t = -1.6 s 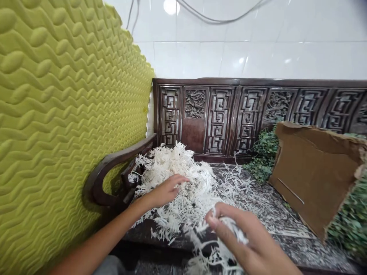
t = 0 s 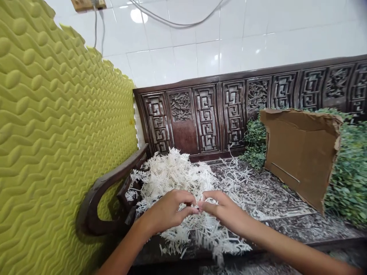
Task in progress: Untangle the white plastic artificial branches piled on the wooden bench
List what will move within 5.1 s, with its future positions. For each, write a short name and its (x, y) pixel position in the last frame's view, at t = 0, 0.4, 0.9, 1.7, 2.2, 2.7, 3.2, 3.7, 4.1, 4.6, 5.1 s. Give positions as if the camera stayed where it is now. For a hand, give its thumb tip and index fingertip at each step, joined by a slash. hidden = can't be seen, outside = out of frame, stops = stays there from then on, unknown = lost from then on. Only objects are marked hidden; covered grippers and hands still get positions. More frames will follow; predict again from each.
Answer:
white plastic branch bunch: (215, 229) (205, 243) (216, 232) (233, 211) (231, 263) (225, 206) (216, 198) (215, 203) (224, 202) stops
left hand: (198, 211)/(194, 217) (182, 194)/(179, 202) (188, 200)/(197, 189) (206, 184)/(208, 184) (178, 173)/(175, 171) (192, 183)/(176, 169) (195, 182)/(199, 188) (204, 194)/(204, 205) (208, 193)/(209, 207) (212, 198)/(216, 192) (214, 198)/(215, 211)
right hand: (201, 203)/(199, 206) (198, 225)/(200, 234) (193, 210)/(194, 214) (213, 183)/(210, 191) (226, 267)/outside (214, 184)/(207, 187) (205, 181)/(201, 178) (201, 189)/(204, 196) (207, 188)/(210, 198) (210, 190)/(210, 193) (214, 190)/(218, 198)

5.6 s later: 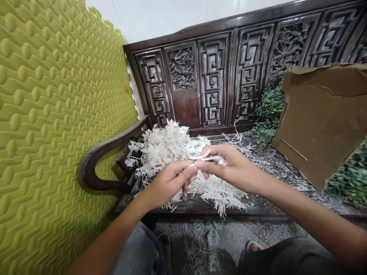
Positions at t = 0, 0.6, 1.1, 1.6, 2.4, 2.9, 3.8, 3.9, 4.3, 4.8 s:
white plastic branch bunch: (213, 182) (217, 208) (207, 210) (208, 182) (193, 191) (187, 183) (209, 191) (207, 191) (202, 189) (200, 195)
left hand: (198, 169)/(203, 182) (199, 225)/(194, 238) (185, 214)/(185, 224) (178, 169)/(181, 154) (196, 168)/(196, 165) (191, 164)/(190, 173) (193, 167)/(192, 177) (193, 165)/(193, 175) (187, 166)/(190, 174) (183, 174)/(194, 178)
right hand: (197, 165)/(203, 174) (216, 217)/(211, 227) (209, 216)/(204, 222) (202, 153)/(196, 162) (190, 153)/(180, 151) (188, 159)/(187, 168) (194, 162)/(195, 167) (194, 159)/(195, 166) (191, 154)/(195, 162) (193, 159)/(195, 168)

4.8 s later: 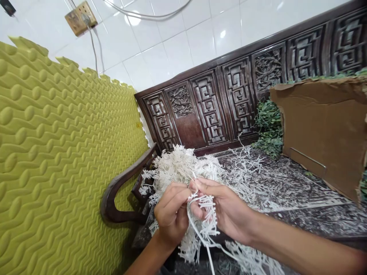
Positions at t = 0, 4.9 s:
left hand: (188, 199)/(198, 201) (189, 218)/(190, 215)

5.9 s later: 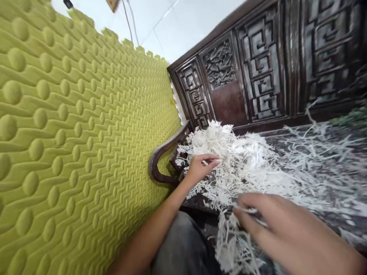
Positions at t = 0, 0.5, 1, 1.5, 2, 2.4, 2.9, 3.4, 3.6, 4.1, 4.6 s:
white plastic branch bunch: hidden (264, 194) (255, 147) (242, 144) (245, 147) (248, 147) (250, 150) (245, 151) (248, 152) stops
left hand: (221, 163)/(221, 158) (238, 157)/(243, 163) (255, 157)/(244, 152) (238, 142)/(240, 146) (250, 154)/(241, 140) (257, 158)/(247, 140) (243, 143)/(244, 153) (229, 138)/(239, 150) (233, 140)/(247, 148) (259, 167)/(250, 145) (255, 163)/(256, 153)

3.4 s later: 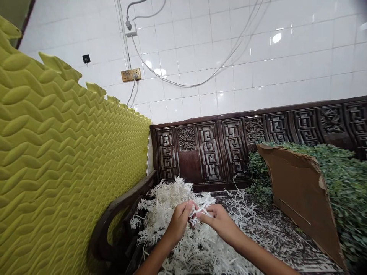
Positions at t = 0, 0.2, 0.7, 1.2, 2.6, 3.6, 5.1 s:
white plastic branch bunch: (202, 212) (204, 213) (203, 214) (203, 216) (209, 220) (211, 233) (208, 224)
left hand: (193, 200)/(198, 211) (195, 202)/(203, 209) (210, 226)/(205, 207) (208, 223)/(208, 214) (199, 209)/(190, 224) (198, 201)/(198, 222) (197, 206)/(192, 221)
right hand: (196, 214)/(204, 215) (196, 214)/(202, 217) (202, 216)/(204, 217) (201, 215)/(202, 217) (195, 224)/(205, 228) (204, 215)/(207, 225) unknown

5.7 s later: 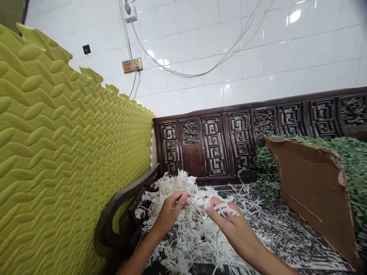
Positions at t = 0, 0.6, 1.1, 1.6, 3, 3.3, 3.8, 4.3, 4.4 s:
white plastic branch bunch: (219, 215) (211, 220) (210, 219) (223, 221) (218, 240) (220, 252) (216, 256) (225, 266) (225, 264)
left hand: (187, 197)/(192, 196) (198, 212)/(201, 215) (195, 204)/(196, 207) (189, 207)/(192, 205) (206, 210)/(204, 204) (204, 208)/(206, 204) (214, 213)/(212, 219) (204, 197)/(203, 215) (186, 189)/(185, 204)
right hand: (206, 207)/(206, 214) (198, 216)/(200, 224) (200, 214)/(203, 228) (210, 209)/(207, 216) (207, 215)/(210, 232) (206, 214)/(210, 228) (207, 215)/(210, 232) (206, 209)/(215, 231) (206, 213)/(221, 240)

